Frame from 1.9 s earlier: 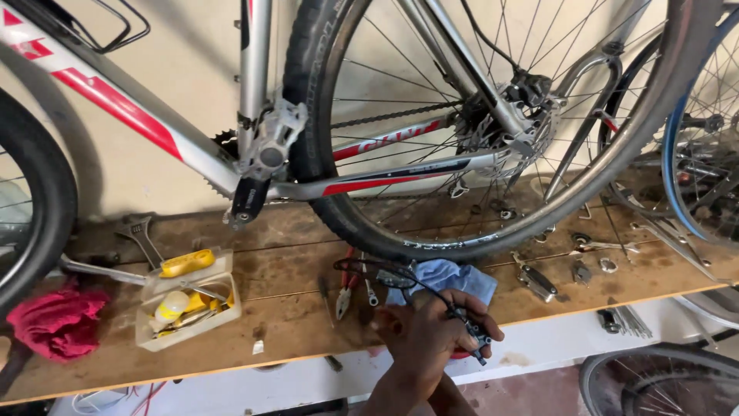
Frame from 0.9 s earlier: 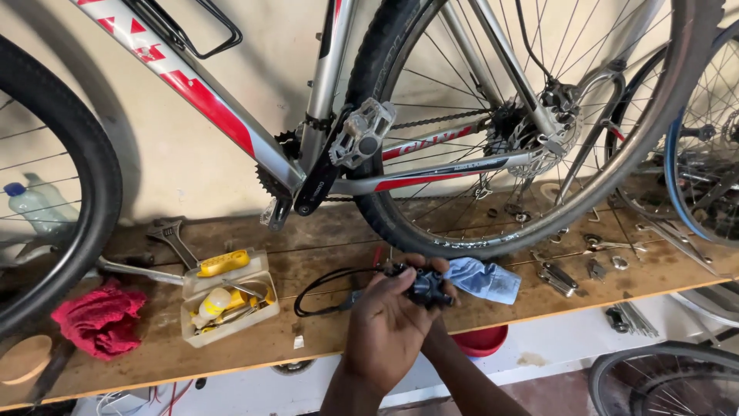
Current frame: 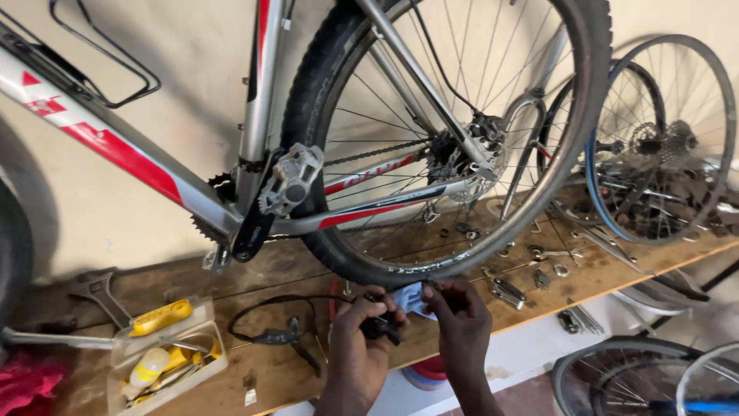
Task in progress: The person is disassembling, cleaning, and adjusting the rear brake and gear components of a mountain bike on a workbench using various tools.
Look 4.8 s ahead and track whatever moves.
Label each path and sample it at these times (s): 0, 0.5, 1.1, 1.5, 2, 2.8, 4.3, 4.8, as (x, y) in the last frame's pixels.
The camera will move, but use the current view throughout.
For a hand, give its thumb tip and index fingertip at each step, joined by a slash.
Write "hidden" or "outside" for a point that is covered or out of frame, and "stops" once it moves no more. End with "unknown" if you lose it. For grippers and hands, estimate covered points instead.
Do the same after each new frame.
black brake caliper with hose and lever: (379, 327) (417, 322) (417, 326) (422, 329) (423, 331) (423, 328) (426, 337) (434, 334)
small disc brake pads: hidden (434, 281) (439, 297) (447, 297) (445, 300) (448, 297) (451, 304) (454, 313)
left hand: (383, 306)/(380, 297) (426, 282)/(428, 280) (420, 289)/(422, 286) (426, 294)/(428, 289) (429, 295)/(431, 292) (432, 292)/(434, 292) (440, 305)/(443, 298) (441, 302)/(443, 300)
right hand: (427, 288)/(435, 286) (438, 290)/(443, 280) (452, 301)/(453, 286) (452, 312)/(461, 290) (472, 300)/(467, 284) (478, 298)/(472, 284) (455, 326)/(455, 305) (452, 333)/(454, 303)

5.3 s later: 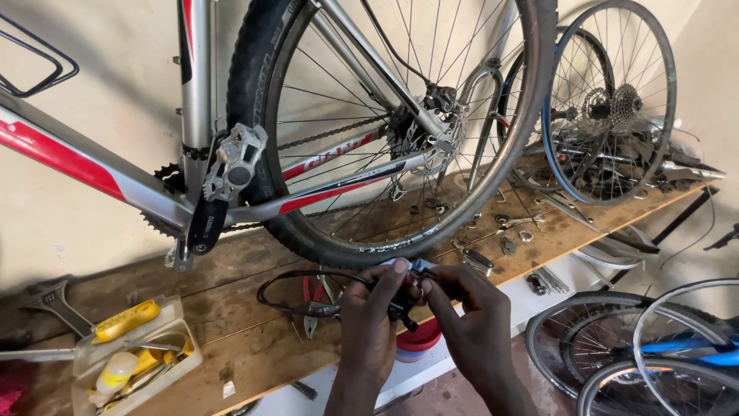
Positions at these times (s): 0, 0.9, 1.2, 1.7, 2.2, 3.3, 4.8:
black brake caliper with hose and lever: (401, 302) (405, 267) (411, 266) (407, 262) (411, 252) (410, 269) (462, 280)
left hand: (402, 263)/(407, 274) (387, 257)/(399, 241) (391, 261)/(401, 246) (387, 268)/(394, 246) (393, 261)/(396, 236) (390, 268)/(379, 273) (470, 306)/(458, 268)
right hand: (427, 284)/(424, 278) (427, 286)/(419, 293) (431, 280)/(423, 286) (424, 274)/(430, 264) (416, 278)/(430, 253) (425, 278)/(420, 269) (475, 288)/(472, 269)

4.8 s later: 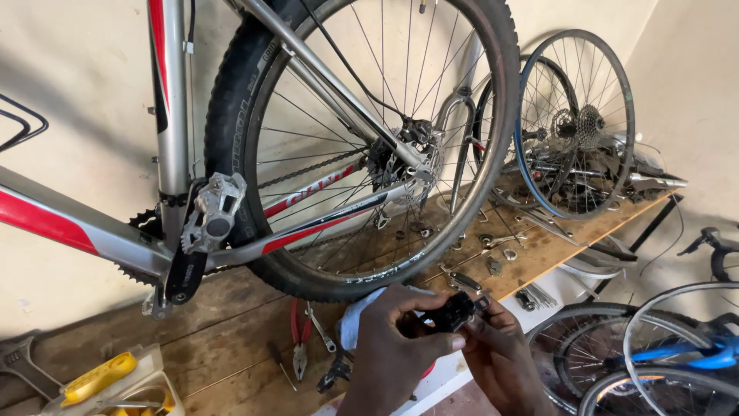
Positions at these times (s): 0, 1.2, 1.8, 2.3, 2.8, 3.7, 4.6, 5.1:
black brake caliper with hose and lever: (453, 312) (434, 304) (433, 304) (425, 300) (442, 310) (488, 259) (492, 250) (501, 252)
small disc brake pads: hidden hidden hidden hidden hidden (499, 261) (513, 251) (526, 257)
left hand: (462, 342)/(447, 301) (444, 319)/(432, 282) (441, 315)/(432, 281) (442, 311)/(425, 285) (461, 317)/(450, 296) (503, 264)/(494, 268) (508, 257)/(495, 252) (515, 265)/(510, 240)
right hand: (466, 318)/(461, 299) (466, 315)/(460, 293) (446, 310)/(441, 293) (442, 312)/(446, 289) (470, 322)/(456, 314) (500, 277)/(499, 272) (525, 261)/(523, 255) (540, 264)/(547, 245)

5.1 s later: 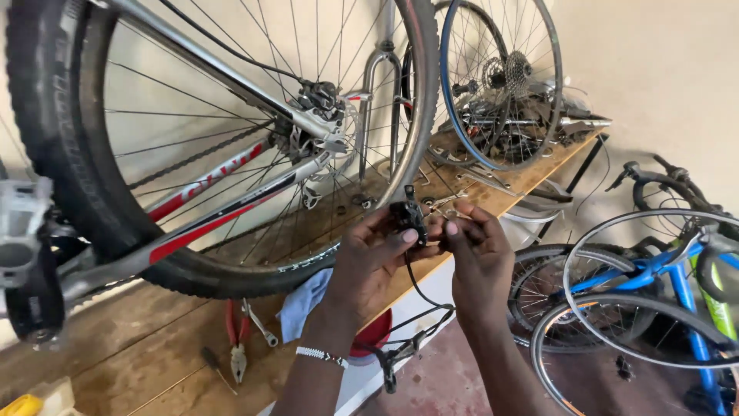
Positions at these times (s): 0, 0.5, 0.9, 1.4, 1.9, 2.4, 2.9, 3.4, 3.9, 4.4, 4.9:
black brake caliper with hose and lever: (408, 220) (360, 267) (356, 293) (423, 314) (426, 316) (383, 317) (338, 307) (358, 383) (344, 359) (358, 334) (361, 333)
small disc brake pads: (439, 220) (396, 274) (391, 293) (457, 316) (470, 293) hidden hidden hidden hidden (396, 331) (379, 333)
left hand: (421, 232)/(418, 204) (367, 300)/(367, 239) (371, 332)/(367, 286) (450, 361)/(430, 305) (486, 352)/(396, 303) (449, 330)/(367, 310) (330, 327)/(369, 302) (356, 385)/(371, 382) (341, 355)/(350, 357) (352, 340)/(360, 331) (350, 398)/(378, 327)
right hand: (452, 225)/(459, 204) (409, 284)/(411, 264) (411, 304)/(406, 282) (478, 318)/(466, 301) (503, 288)/(478, 294) (473, 307)/(460, 326) (456, 318)/(440, 318) (458, 328)/(438, 325) (457, 338)/(440, 334) (423, 356)/(435, 308) (401, 353)/(411, 330)

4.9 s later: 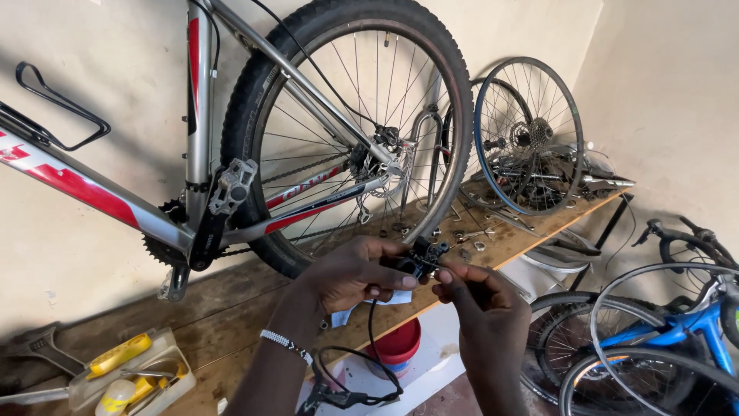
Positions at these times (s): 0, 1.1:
left hand: (414, 286)/(428, 266) (425, 291)/(429, 249)
right hand: (442, 275)/(449, 266) (442, 282)/(444, 286)

